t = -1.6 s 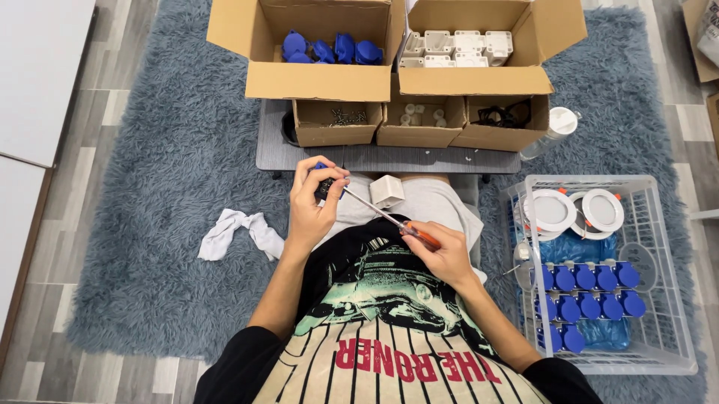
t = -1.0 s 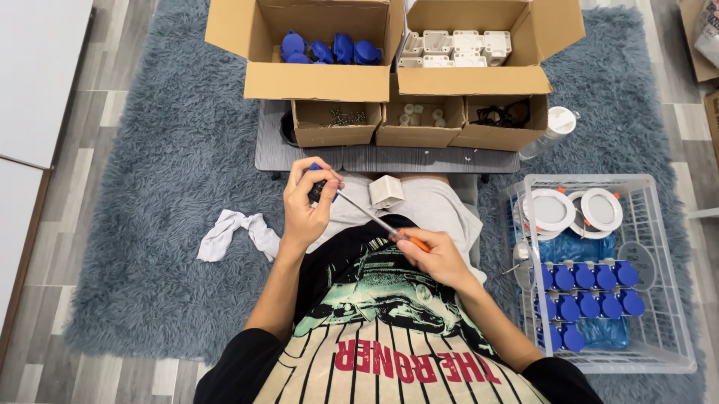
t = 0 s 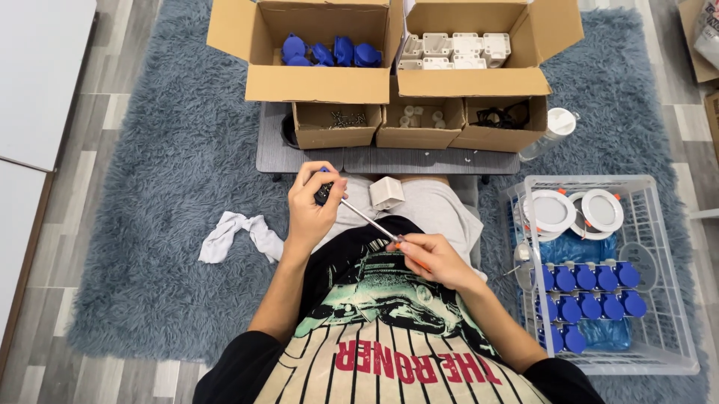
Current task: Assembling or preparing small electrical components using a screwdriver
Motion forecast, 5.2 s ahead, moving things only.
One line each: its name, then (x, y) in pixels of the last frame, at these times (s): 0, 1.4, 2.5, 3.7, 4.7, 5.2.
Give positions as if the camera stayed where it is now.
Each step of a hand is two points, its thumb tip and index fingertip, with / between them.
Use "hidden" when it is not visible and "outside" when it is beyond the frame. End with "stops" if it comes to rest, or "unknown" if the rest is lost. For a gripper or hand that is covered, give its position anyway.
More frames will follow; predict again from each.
blue flip-lid socket insert: (325, 187) (321, 188) (302, 173) (375, 209) (380, 217) (382, 201)
left hand: (345, 179)/(344, 187) (338, 174)/(338, 182) (322, 172)/(307, 158) (361, 186)/(378, 192) (362, 194)/(380, 200) (373, 201)/(374, 179)
right hand: (406, 242)/(392, 249) (396, 250)/(387, 250) (401, 234)/(399, 220) (366, 219)/(369, 183) (380, 245)/(380, 198) (375, 216)/(388, 180)

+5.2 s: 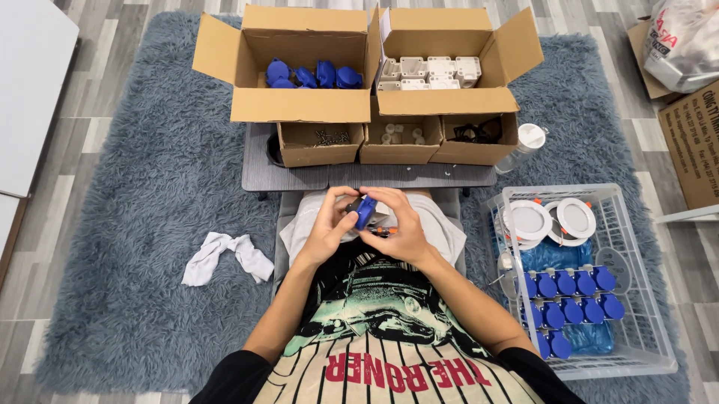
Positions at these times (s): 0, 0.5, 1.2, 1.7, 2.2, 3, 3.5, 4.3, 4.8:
blue flip-lid socket insert: (363, 212) (359, 208) (357, 205) (358, 210) (352, 205) (283, 77) stops
empty white socket housing: (385, 213) hidden hidden hidden hidden (366, 209) (367, 210) (358, 209) (356, 215)
left hand: (355, 213)/(355, 192) (369, 226)/(354, 197) (359, 221)/(352, 191) (361, 227)/(353, 191) (357, 222)/(352, 189) (309, 140)/(304, 130) (341, 206)/(342, 197) (362, 220)/(356, 185) (351, 216)/(356, 193)
right hand: (356, 227)/(367, 192) (374, 209)/(367, 187) (364, 221)/(363, 191) (364, 218)/(363, 194) (369, 212)/(368, 187) (367, 220)/(363, 204) (380, 209)/(370, 200) (376, 217)/(372, 187) (368, 234)/(366, 198)

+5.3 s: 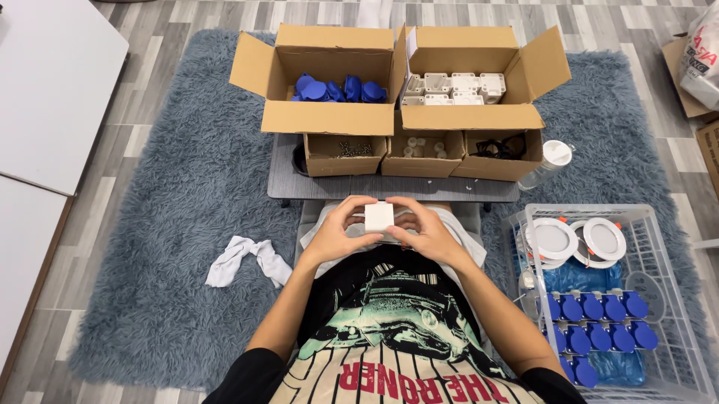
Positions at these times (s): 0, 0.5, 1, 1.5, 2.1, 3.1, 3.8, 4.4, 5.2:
empty white socket housing: (379, 217) (377, 213) (374, 219) (376, 216) (374, 216) (377, 210) (381, 212) (378, 209) (499, 66)
left hand: (380, 240)/(376, 202) (377, 234)/(372, 197) (369, 221)/(374, 199) (371, 224)/(371, 195) (366, 220)/(372, 200) (374, 229)/(368, 193) (381, 241)/(372, 194) (374, 225)/(370, 192) (393, 244)/(386, 204)
right hand: (390, 232)/(388, 201) (387, 234)/(388, 193) (387, 239)/(383, 204) (386, 238)/(387, 195) (385, 236)/(383, 198) (388, 231)/(390, 190) (390, 222)/(389, 186) (391, 231)/(382, 202) (496, 73)/(513, 45)

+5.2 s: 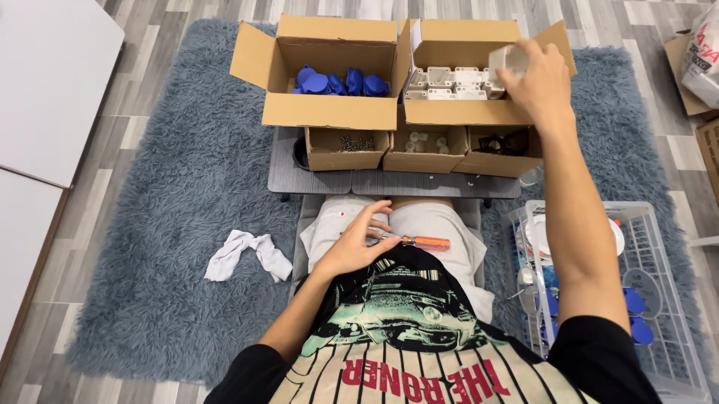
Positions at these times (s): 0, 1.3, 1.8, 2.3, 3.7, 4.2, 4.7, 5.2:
empty white socket housing: (507, 63) (500, 77) stops
assembled blue and white socket: (582, 369) (582, 369) (582, 369) (582, 369) (624, 310) (406, 202) (382, 184) (381, 183)
left hand: (396, 242)/(389, 202) (414, 338)/(433, 310) (402, 394)/(450, 378) (400, 393)/(450, 382) (402, 370)/(444, 344) (399, 211)/(398, 183) (371, 183)/(378, 173) (380, 180)/(368, 176)
right hand: (502, 70)/(520, 41) (615, 279)/(640, 281) (620, 342)/(614, 333) (649, 360)/(644, 367) (640, 320)/(623, 296) (401, 228)/(399, 188) (376, 202)/(378, 171) (376, 202)/(379, 171)

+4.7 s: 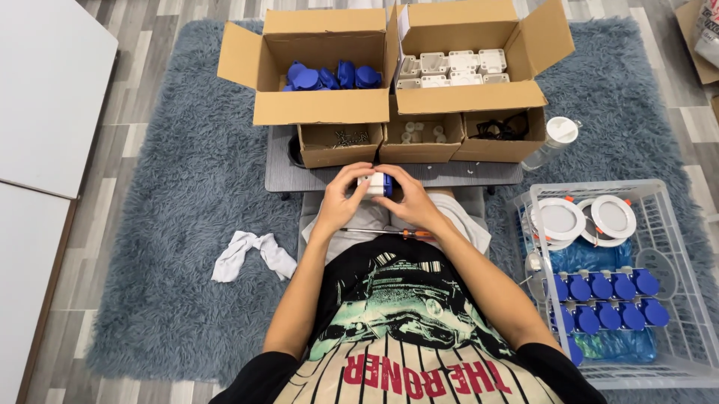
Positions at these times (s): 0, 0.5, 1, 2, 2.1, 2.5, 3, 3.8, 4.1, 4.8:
orange-handled screwdriver: (391, 232) (391, 232) (391, 232) (391, 232) (391, 232) (391, 232) (391, 232) (391, 232) (386, 236) (442, 205)
small white plastic plug: hidden (368, 176) (367, 177) (367, 177) (368, 176) (381, 162) (400, 141) hidden hidden hidden
left hand: (368, 182)/(375, 172) (378, 179)/(365, 175) (368, 182)/(372, 171) (381, 177)/(362, 176) (382, 177)/(359, 178) (364, 179)/(377, 175) (402, 151)/(398, 149) (384, 194)/(379, 178) stops
right hand: (375, 201)/(375, 169) (375, 201)/(376, 169) (376, 201)/(376, 168) (375, 201)/(376, 168) (375, 201)/(376, 168) (375, 201)/(377, 169) (376, 201)/(380, 172) (383, 206)/(386, 167) (421, 245)/(415, 234) (488, 205)/(485, 199)

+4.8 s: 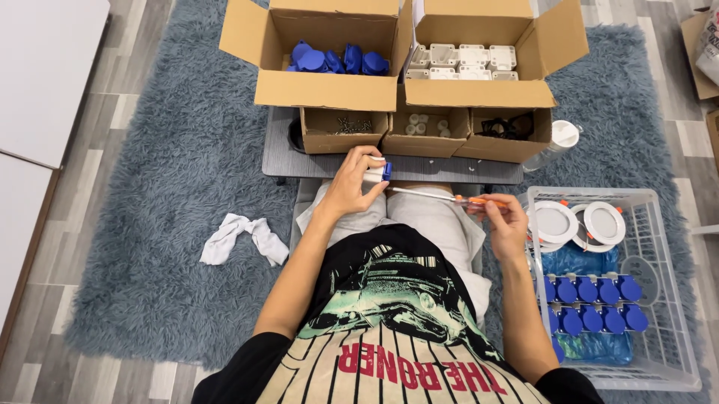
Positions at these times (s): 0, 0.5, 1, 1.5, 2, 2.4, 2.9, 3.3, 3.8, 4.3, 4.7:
orange-handled screwdriver: (449, 199) (449, 194) (445, 197) (442, 196) (445, 197) (448, 197) (450, 195) (452, 194) (454, 193) (460, 188) (459, 182)
small metal screw: hidden hidden hidden hidden (392, 181) (391, 179) (393, 176) (395, 174) (398, 173) (404, 165) (408, 153)
left hand: (388, 184)/(383, 166) (388, 184)/(384, 166) (384, 185)/(383, 166) (380, 185)/(382, 166) (387, 185)/(383, 165) (388, 181)/(383, 164) (386, 178)/(389, 175) (391, 176)/(391, 174) (381, 154)/(384, 154) (363, 151)/(361, 151) (387, 180)/(385, 149)
right hand: (490, 202)/(488, 196) (489, 199)/(486, 194) (466, 210)/(471, 197) (470, 200)/(469, 193) (478, 199)/(471, 199) (478, 202)/(474, 196) (474, 206)/(476, 197) (478, 206)/(481, 197) (481, 204)/(483, 195) (488, 203)/(489, 193) (494, 200)/(494, 186)

